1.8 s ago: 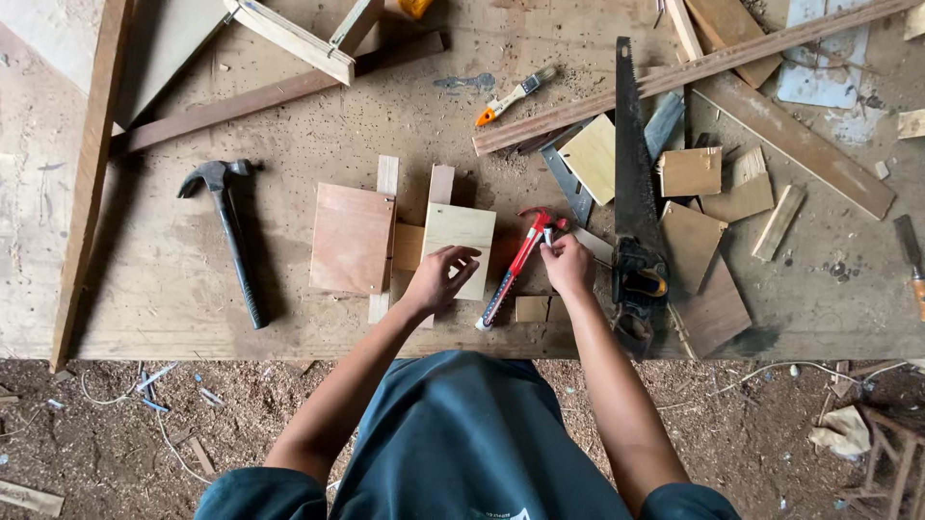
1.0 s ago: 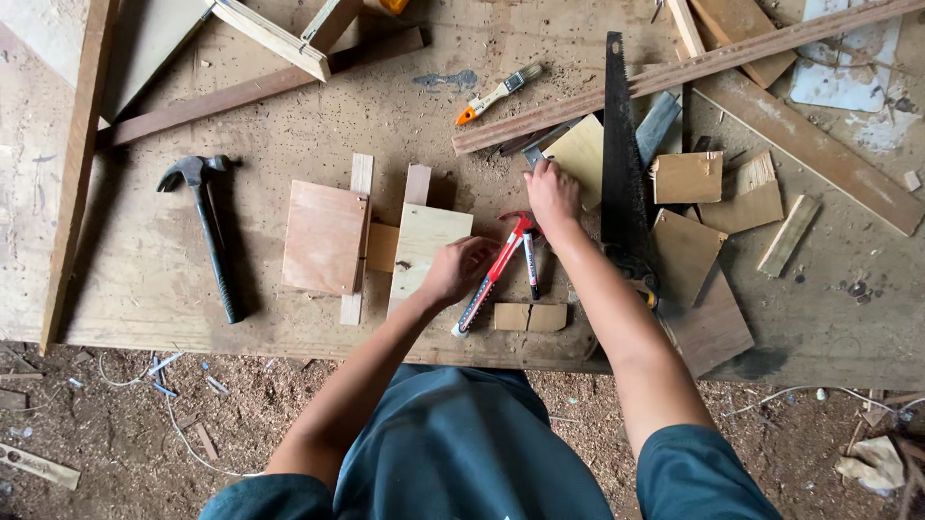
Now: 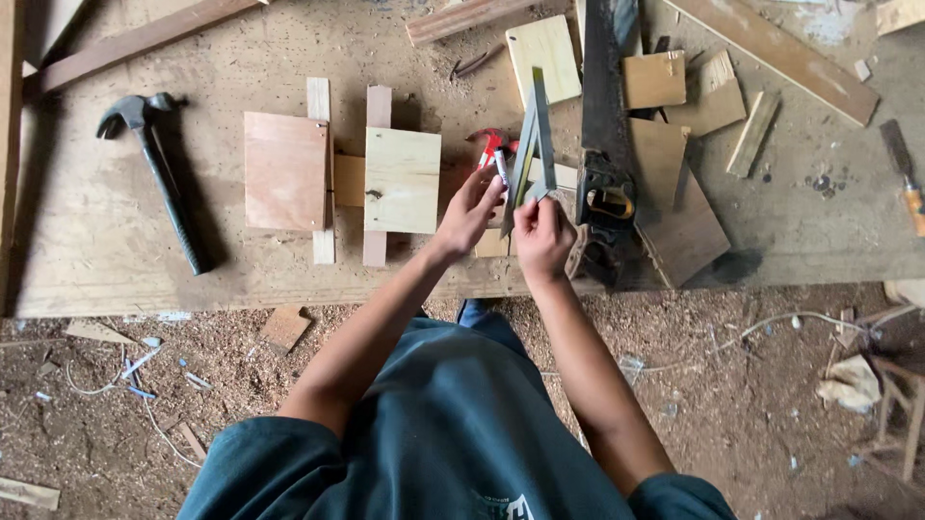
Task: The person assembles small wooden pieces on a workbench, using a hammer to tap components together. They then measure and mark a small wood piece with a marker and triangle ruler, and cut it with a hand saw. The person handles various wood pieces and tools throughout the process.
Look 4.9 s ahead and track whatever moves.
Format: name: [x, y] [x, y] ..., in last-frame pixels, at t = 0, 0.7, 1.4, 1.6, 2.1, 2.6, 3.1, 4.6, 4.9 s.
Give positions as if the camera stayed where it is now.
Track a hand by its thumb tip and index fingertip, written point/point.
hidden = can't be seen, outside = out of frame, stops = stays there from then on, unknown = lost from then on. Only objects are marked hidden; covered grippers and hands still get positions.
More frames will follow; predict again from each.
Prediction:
white marker pen: [502, 168] [503, 166] [515, 161] [523, 165] [526, 250] [560, 232] [688, 180] [536, 233] [536, 243]
grey triangle ruler: [532, 147] [484, 242] [484, 245] [481, 242] [497, 261] [497, 261] [497, 261] [492, 245] [490, 246]
left hand: [495, 185]/[495, 169] [475, 247]/[472, 237] [466, 242]/[437, 249] [463, 243]/[436, 258] [513, 270]/[509, 266] [518, 273]/[516, 270] [494, 276]/[478, 276] [508, 258]/[491, 241] [507, 257]/[491, 241]
right hand: [530, 201]/[531, 212] [507, 202]/[521, 192] [523, 193]/[527, 198] [527, 200]/[532, 205] [518, 276]/[515, 266] [543, 229]/[551, 242] [666, 155]/[657, 152] [517, 243]/[521, 215] [519, 236]/[525, 223]

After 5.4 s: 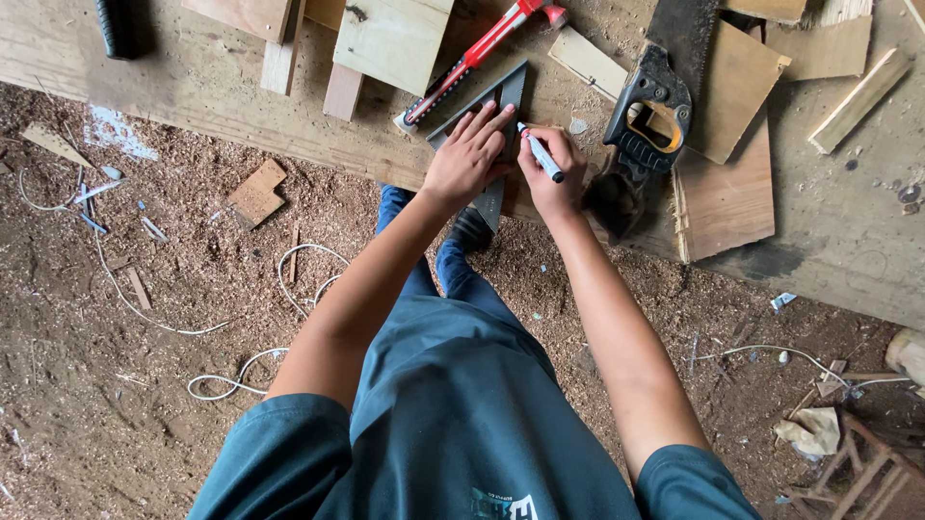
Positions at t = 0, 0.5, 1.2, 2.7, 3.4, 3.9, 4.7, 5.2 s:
white marker pen: [542, 155] [539, 168] [567, 167] [580, 84] outside stops
grey triangle ruler: [490, 127] [491, 126] [490, 135] [491, 115] [492, 102] outside stops
small brown wood strip: [522, 136] [522, 136] [522, 136] [522, 136] [522, 136] [522, 136] [525, 151] [464, 175]
hand saw with black and yellow handle: [668, 58] [668, 58] [668, 58] [668, 58] [668, 58] [668, 58] outside [786, 301]
left hand: [508, 168]/[498, 142] [511, 166]/[502, 142] [519, 166]/[505, 139] [481, 139]/[473, 112] [457, 80]/[452, 81] outside [495, 171]/[495, 126] [451, 194]/[433, 157]
right hand: [526, 139]/[534, 135] [522, 154]/[526, 151] [547, 147]/[555, 141] [556, 101]/[564, 126] [549, 124]/[555, 131] [581, 139]/[587, 145] [629, 115]/[654, 100] [609, 187]/[622, 186]

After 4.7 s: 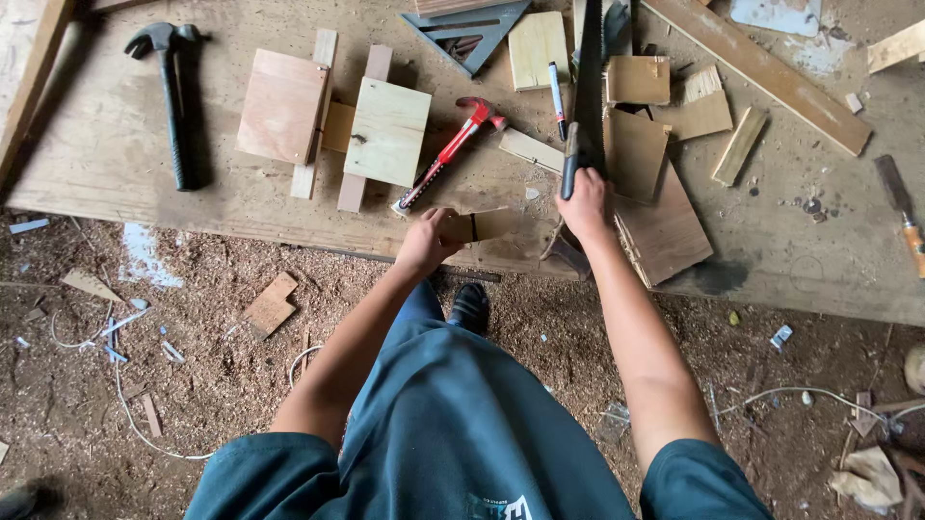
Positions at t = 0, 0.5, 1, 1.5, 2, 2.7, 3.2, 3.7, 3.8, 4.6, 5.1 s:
small brown wood strip: [476, 225] [435, 249] [430, 250] [431, 237] [431, 258] [431, 249] [430, 249] [423, 247] [422, 242] [415, 244] [423, 241]
hand saw with black and yellow handle: [584, 94] [558, 164] [379, 229] [363, 260] [371, 284] [384, 276] [380, 282] [383, 292] [382, 287] [366, 306] [348, 300]
left hand: [459, 247]/[453, 213] [427, 273]/[409, 245] [416, 259]/[407, 257] [422, 256]/[416, 260] [410, 277]/[422, 285] [405, 274]/[421, 276] [405, 272]/[432, 274] [399, 269]/[425, 268] stops
right hand: [556, 192]/[572, 179] [543, 241]/[554, 239] [503, 296]/[512, 305] [482, 282]/[495, 283] [490, 269]/[502, 265] [501, 263]/[515, 259] [499, 270]/[513, 266] [498, 275]/[512, 273] [494, 272]/[506, 270] [478, 282]/[496, 277] [440, 267]/[457, 265]

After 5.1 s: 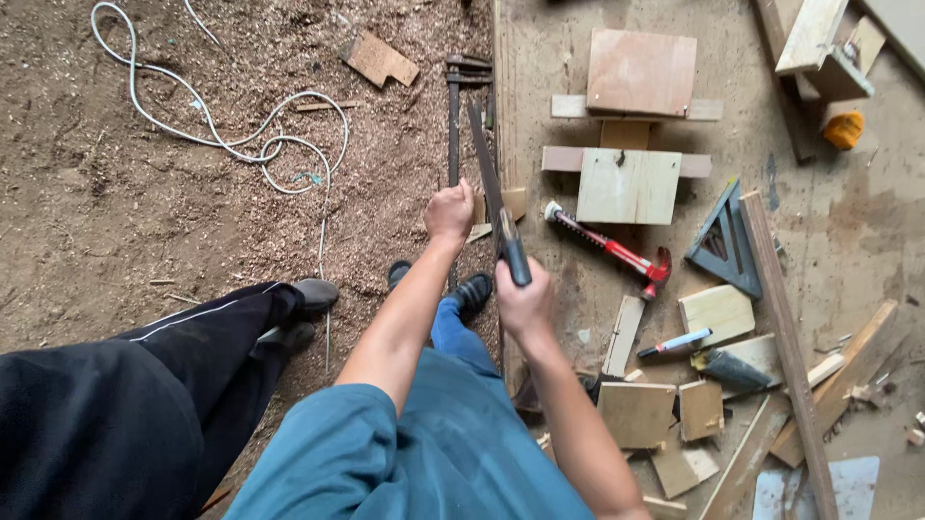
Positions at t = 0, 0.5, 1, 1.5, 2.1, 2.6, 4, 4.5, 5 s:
hand saw with black and yellow handle: [494, 198] [495, 215] [495, 186] [498, 204] [501, 214] [504, 222] [509, 228] [506, 188] [502, 204]
right hand: [500, 261]/[502, 278] [501, 293]/[507, 307] [496, 246]/[504, 263] [506, 282]/[510, 297] [507, 287]/[511, 299] [516, 299]/[519, 314] [516, 302]/[519, 312] [512, 249]/[517, 265] [500, 268]/[508, 280]

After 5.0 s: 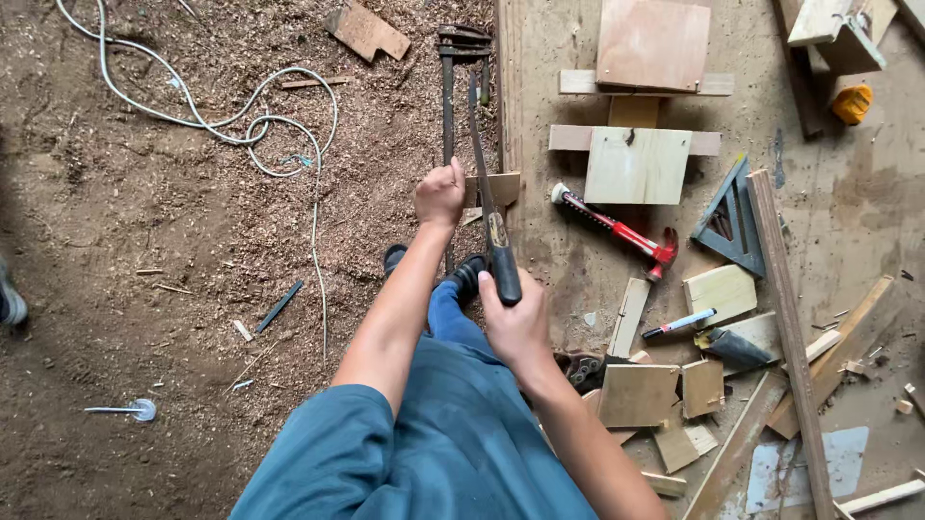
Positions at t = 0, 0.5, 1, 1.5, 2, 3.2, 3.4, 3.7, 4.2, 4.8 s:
small brown wood strip: [490, 189] [490, 201] [505, 205] [495, 234] [486, 229] [499, 232] [486, 230] [495, 224] [494, 231] [486, 217]
hand saw with black and yellow handle: [488, 202] [490, 198] [504, 197] [489, 241] [482, 263] [485, 241] [475, 239] [481, 221] [478, 224] [478, 244]
left hand: [454, 162]/[455, 185] [457, 169]/[457, 189] [481, 204]/[470, 205] [464, 205]/[463, 225] [450, 192]/[457, 219] [462, 196]/[461, 228] [451, 193]/[454, 215] [458, 190]/[459, 209] [455, 190]/[456, 213] [449, 188]/[457, 217]
right hand: [486, 272]/[494, 284] [504, 257]/[508, 273] [512, 275]/[515, 284] [501, 323]/[502, 327] [488, 347]/[489, 356] [486, 312]/[492, 325] [487, 318]/[493, 328] [481, 300]/[488, 311] [479, 281]/[487, 292] [486, 318]/[492, 334]

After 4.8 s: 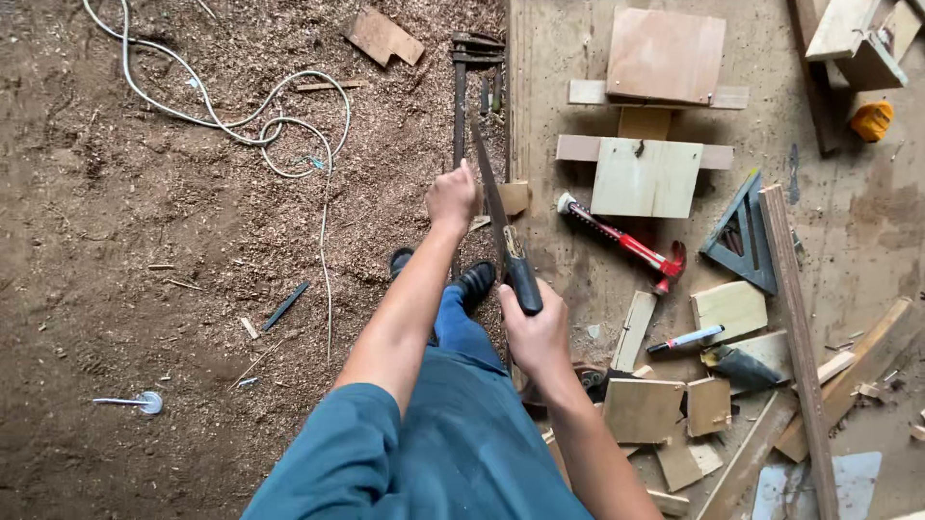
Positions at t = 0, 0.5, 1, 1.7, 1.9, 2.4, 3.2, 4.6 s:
small brown wood strip: [500, 199] [513, 217] [503, 212] [502, 216] [496, 215] [494, 206] [498, 193] [496, 209]
hand saw with black and yellow handle: [499, 217] [505, 205] [496, 207] [501, 220] [501, 239] [495, 229] [494, 211] [490, 215]
left hand: [464, 169]/[470, 199] [477, 182]/[475, 202] [468, 176]/[468, 200] [465, 174]/[465, 196] [462, 174]/[459, 194] [458, 166]/[458, 195] [459, 156]/[457, 177] [463, 167]/[467, 189]
right hand: [506, 290]/[511, 306] [508, 254]/[514, 270] [494, 272]/[505, 284] [503, 286]/[507, 298] [509, 304]/[508, 312] [503, 294]/[505, 304] [495, 292]/[502, 300] [501, 285]/[507, 291]

